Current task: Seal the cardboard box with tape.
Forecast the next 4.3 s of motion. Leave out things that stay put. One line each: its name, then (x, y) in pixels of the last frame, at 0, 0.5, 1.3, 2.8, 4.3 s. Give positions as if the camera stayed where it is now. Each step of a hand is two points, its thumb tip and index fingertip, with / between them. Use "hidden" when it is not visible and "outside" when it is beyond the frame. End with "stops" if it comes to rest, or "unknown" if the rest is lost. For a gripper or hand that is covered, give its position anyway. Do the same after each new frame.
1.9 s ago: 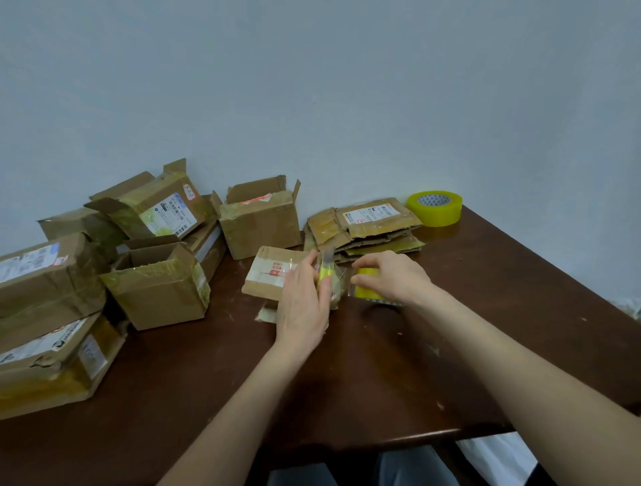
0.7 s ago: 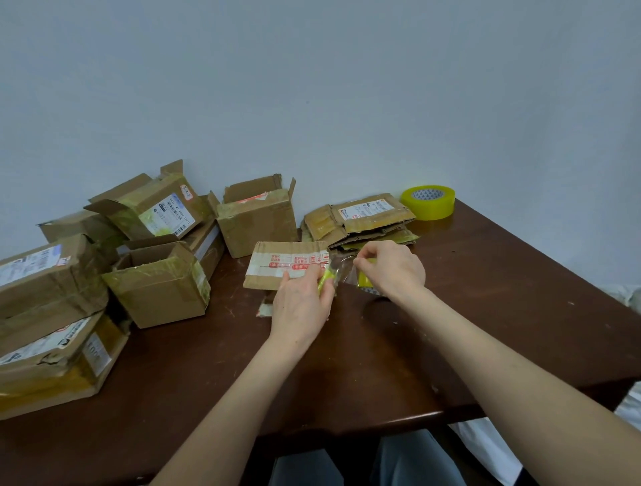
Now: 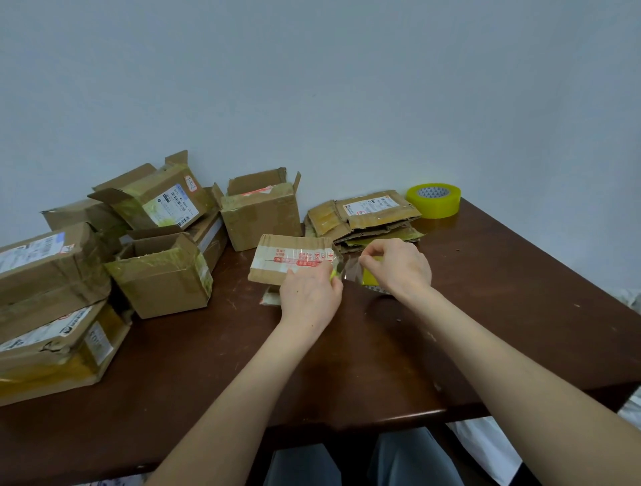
small cardboard box with red-printed white tape: (287, 267) (306, 247) stops
thin yellow tape roll: (377, 275) (384, 277) (411, 265) (462, 234) (445, 233)
yellow utility knife: (334, 272) (332, 264) (364, 248) (410, 289) (410, 289)
left hand: (336, 268)/(330, 277) (332, 258)/(321, 266) (361, 250)/(354, 259) (440, 199)/(443, 204) (395, 194)/(388, 218)
right hand: (364, 251)/(361, 258) (365, 252)/(365, 259) (402, 230)/(399, 233) (446, 222)/(448, 210) (430, 226)/(438, 213)

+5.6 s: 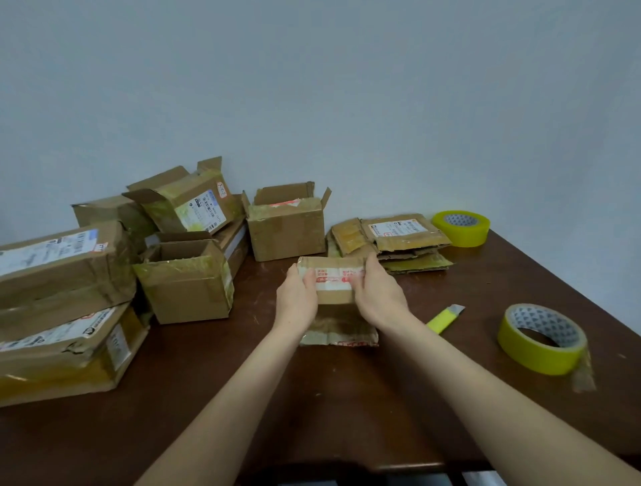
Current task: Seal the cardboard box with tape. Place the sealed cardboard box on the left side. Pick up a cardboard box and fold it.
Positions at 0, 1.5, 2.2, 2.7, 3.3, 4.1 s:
small cardboard box with red-printed white tape: (334, 293) (270, 184) stops
cardboard box with orange tape and white label: (391, 233) (391, 233) (390, 232) (381, 181) (320, 277) (324, 291)
left hand: (307, 267)/(305, 266) (272, 215)/(270, 200) (361, 233)/(340, 235) (338, 182)/(337, 184) (302, 286)/(260, 238) (312, 275)/(276, 245)
right hand: (354, 271)/(368, 256) (296, 208)/(298, 188) (424, 229)/(439, 228) (421, 199)/(430, 204) (343, 283)/(365, 248) (339, 272)/(352, 240)

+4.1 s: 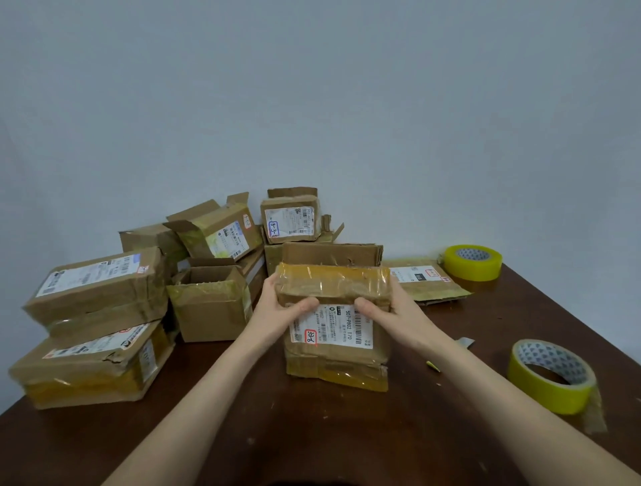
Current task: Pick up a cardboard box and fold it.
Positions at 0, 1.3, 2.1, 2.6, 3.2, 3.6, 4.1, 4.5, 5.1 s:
cardboard box with orange tape and white label: (335, 316) (346, 331) (326, 331) (326, 304) (341, 331) (340, 333) (348, 343) (345, 342) (348, 348)
left hand: (324, 301)/(294, 272) (317, 291)/(317, 283) (332, 325)/(324, 267) (320, 292)/(325, 241) (344, 316)/(352, 269) (345, 320)/(355, 277) (349, 324)/(344, 281) (346, 321)/(344, 281) (345, 321)/(352, 287)
right hand: (348, 299)/(362, 270) (370, 280)/(355, 274) (335, 268)/(331, 285) (377, 299)/(361, 322) (404, 320)/(407, 328) (402, 326)/(397, 326) (354, 317)/(347, 285) (353, 315)/(350, 282) (382, 330)/(386, 289)

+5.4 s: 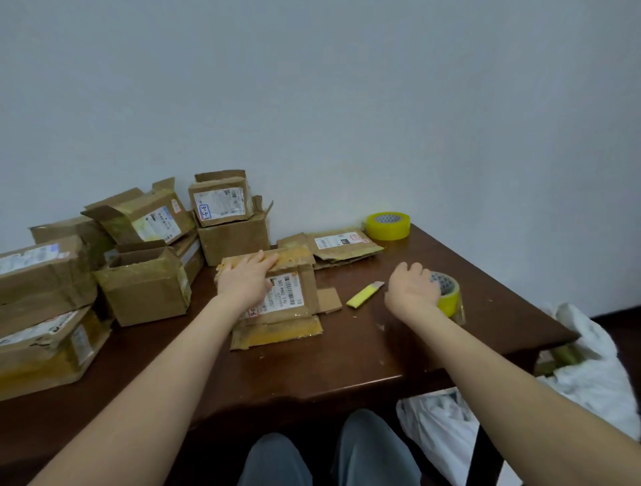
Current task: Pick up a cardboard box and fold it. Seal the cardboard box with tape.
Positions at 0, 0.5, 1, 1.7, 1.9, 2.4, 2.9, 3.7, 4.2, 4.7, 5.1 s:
thin yellow tape roll: (442, 295) (363, 256) (272, 212) (257, 235) (264, 239) (259, 244) (270, 238) (309, 230) (334, 227) (332, 264) (324, 268)
cardboard box with orange tape and white label: (277, 293) (273, 291) (264, 285) (264, 285) (264, 285) (264, 285) (274, 283) (286, 280) (277, 277) (275, 278) (260, 279)
left hand: (271, 276)/(276, 248) (268, 276)/(269, 248) (240, 239)/(255, 244) (212, 246)/(217, 257) (194, 255)/(199, 262) (224, 290)/(224, 299) (263, 268)/(254, 247) (302, 265)/(281, 240) (281, 265)/(279, 238) (314, 268)/(294, 243) (296, 269)/(300, 241)
right hand: (394, 291)/(406, 269) (381, 278)/(383, 278) (295, 202)/(298, 201) (243, 228)/(239, 207) (243, 234)/(239, 215) (235, 235)/(232, 223) (262, 230)/(268, 217) (288, 224)/(288, 210) (316, 213)/(316, 204) (322, 255)/(322, 239) (325, 260)/(325, 249)

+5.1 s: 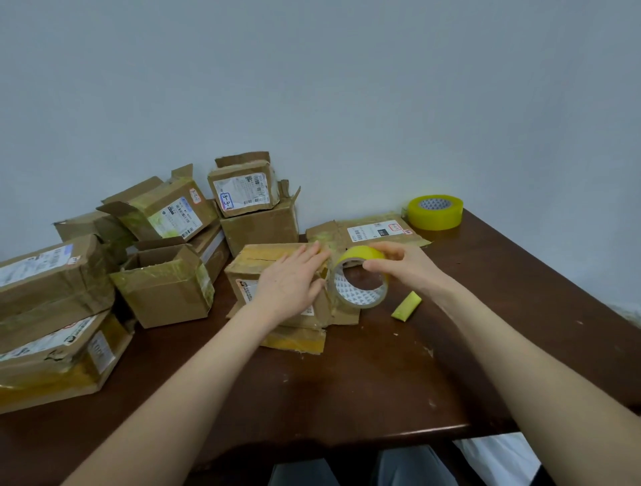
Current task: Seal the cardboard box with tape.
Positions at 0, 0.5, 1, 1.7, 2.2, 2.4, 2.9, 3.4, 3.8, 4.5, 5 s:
thin yellow tape roll: (360, 278) (368, 274) (362, 265) (364, 253) (364, 268) (369, 271) (368, 275) (366, 284) (367, 284) (403, 268) (452, 249)
yellow utility knife: (408, 306) (408, 306) (408, 306) (375, 265) (316, 230) (312, 238) (314, 255) (321, 268) (323, 269) (352, 268) (398, 320)
cardboard box with orange tape and white label: (282, 292) (276, 283) (272, 273) (280, 271) (277, 271) (277, 273) (274, 273) (270, 275) (270, 275) (277, 268) (285, 265)
left hand: (326, 275)/(330, 241) (317, 269)/(319, 236) (335, 260)/(336, 241) (370, 270)/(364, 269) (318, 231)/(311, 239) (314, 240)/(308, 246) (317, 257)/(313, 257) (323, 268)/(313, 276) (322, 268)/(313, 279) (348, 279)/(330, 279) (435, 235)/(429, 221)
right hand: (361, 266)/(361, 250) (355, 265)/(360, 241) (373, 239)/(373, 229) (407, 212)/(399, 214) (343, 251)/(350, 242) (344, 258)/(350, 246) (352, 257)/(349, 250) (353, 252)/(354, 259) (355, 253)/(353, 259) (403, 233)/(400, 238) (455, 216)/(455, 221)

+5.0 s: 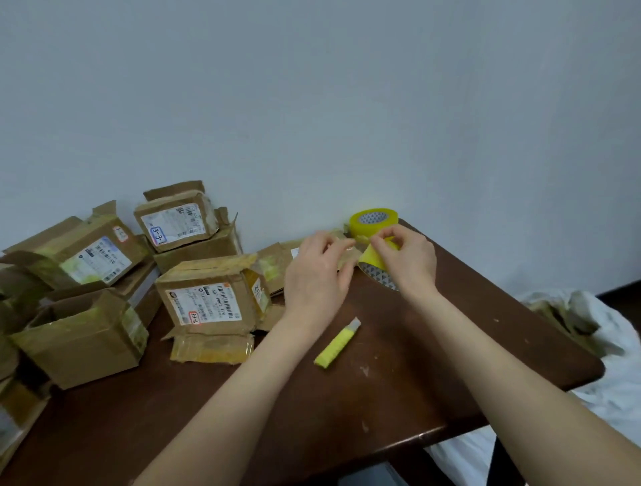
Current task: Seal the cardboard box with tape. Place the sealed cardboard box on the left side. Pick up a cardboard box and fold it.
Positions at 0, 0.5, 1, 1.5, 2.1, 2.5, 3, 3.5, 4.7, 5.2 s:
thin yellow tape roll: (380, 265) (368, 268) (401, 287) (434, 305) stops
cardboard box with orange tape and white label: (212, 300) (212, 300) (212, 300) (207, 308) (133, 244) (157, 278) (158, 260) stops
cardboard box with yellow-green tape and 010 label: (290, 259) (290, 259) (290, 259) (290, 259) (290, 259) (290, 259) (290, 259) (291, 241) (172, 341) (177, 341)
left hand: (353, 256)/(348, 242) (350, 245)/(357, 250) (244, 229)/(247, 224) (197, 270)/(182, 275) (90, 228)/(97, 235) (168, 316)/(167, 296) (237, 287)/(237, 277) (257, 239)/(255, 240) (152, 318)/(129, 286) (145, 297)/(141, 268)
right hand: (375, 234)/(374, 239) (356, 245)/(377, 224) (351, 274)/(353, 267) (225, 267)/(257, 254) (201, 234)/(214, 227) (224, 291)/(233, 286) (281, 257)/(288, 245) (336, 239)/(362, 248) (218, 312)/(225, 272) (228, 275)/(249, 225)

